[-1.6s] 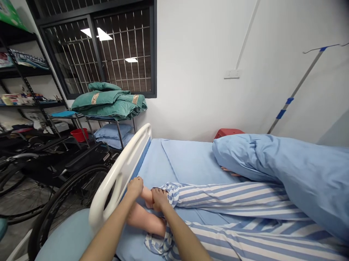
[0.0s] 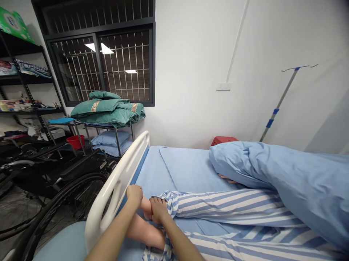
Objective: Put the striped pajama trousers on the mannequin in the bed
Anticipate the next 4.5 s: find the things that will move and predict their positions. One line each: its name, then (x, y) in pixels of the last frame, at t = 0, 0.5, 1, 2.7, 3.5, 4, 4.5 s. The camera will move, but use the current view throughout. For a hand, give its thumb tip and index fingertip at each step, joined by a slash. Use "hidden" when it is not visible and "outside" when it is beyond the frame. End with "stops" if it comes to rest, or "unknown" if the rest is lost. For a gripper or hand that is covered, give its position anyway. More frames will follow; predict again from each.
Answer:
right hand: (153, 216)/(150, 202) (152, 214)/(151, 201) (153, 216)/(150, 201) (143, 246)/(143, 215) (146, 246)/(146, 223) stops

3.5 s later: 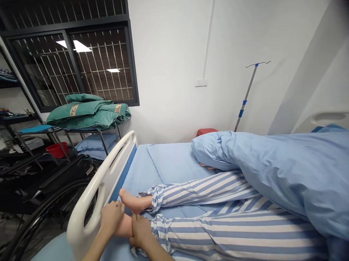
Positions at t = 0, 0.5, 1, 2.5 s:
left hand: (121, 203)/(118, 208) (116, 212)/(111, 213) (119, 205)/(117, 209) (121, 205)/(118, 208)

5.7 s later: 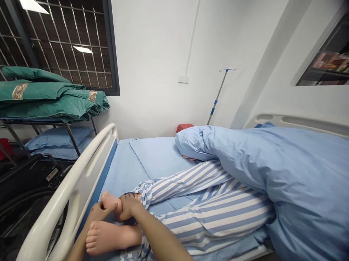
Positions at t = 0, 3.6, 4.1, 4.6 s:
mannequin: (113, 204) (122, 205) (122, 207) (125, 210)
right hand: (119, 223)/(122, 200) (112, 252)/(107, 235) (110, 249)/(111, 239) (127, 231)/(126, 217)

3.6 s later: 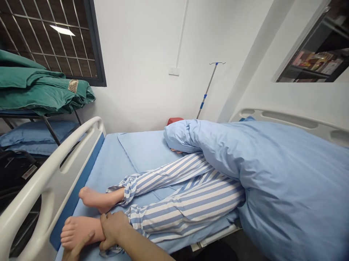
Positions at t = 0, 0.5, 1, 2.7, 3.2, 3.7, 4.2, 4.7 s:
mannequin: (101, 201) (101, 203) (102, 206) (97, 195) (97, 195) (97, 195) (97, 191) (101, 186)
blue and white striped pajama trousers: (184, 194) (184, 194) (184, 194) (176, 193) stops
right hand: (91, 246)/(87, 230) (88, 244)/(89, 234) (107, 225)/(106, 211) (158, 204)/(156, 202) (158, 204)/(156, 202) (158, 203)/(154, 201) (128, 185)/(129, 185) (123, 173)/(123, 182)

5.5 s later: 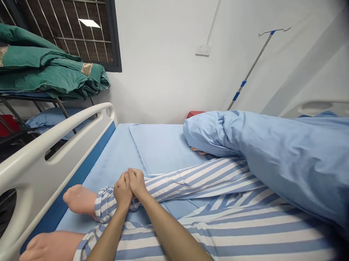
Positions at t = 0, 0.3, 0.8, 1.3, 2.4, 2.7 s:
mannequin: (82, 201) (84, 200) (98, 197) (104, 192) (119, 194) (126, 193)
blue and white striped pajama trousers: (204, 209) (207, 207) (209, 207) stops
left hand: (128, 173)/(130, 180) (130, 174)/(132, 181) (137, 167)/(138, 175) (144, 167)/(145, 174) (151, 166)/(151, 174) (153, 159)/(155, 165)
right hand: (130, 167)/(130, 179) (133, 170)/(132, 180) (139, 166)/(137, 177) (147, 162)/(149, 170) (155, 162)/(154, 173) (160, 159)/(159, 168)

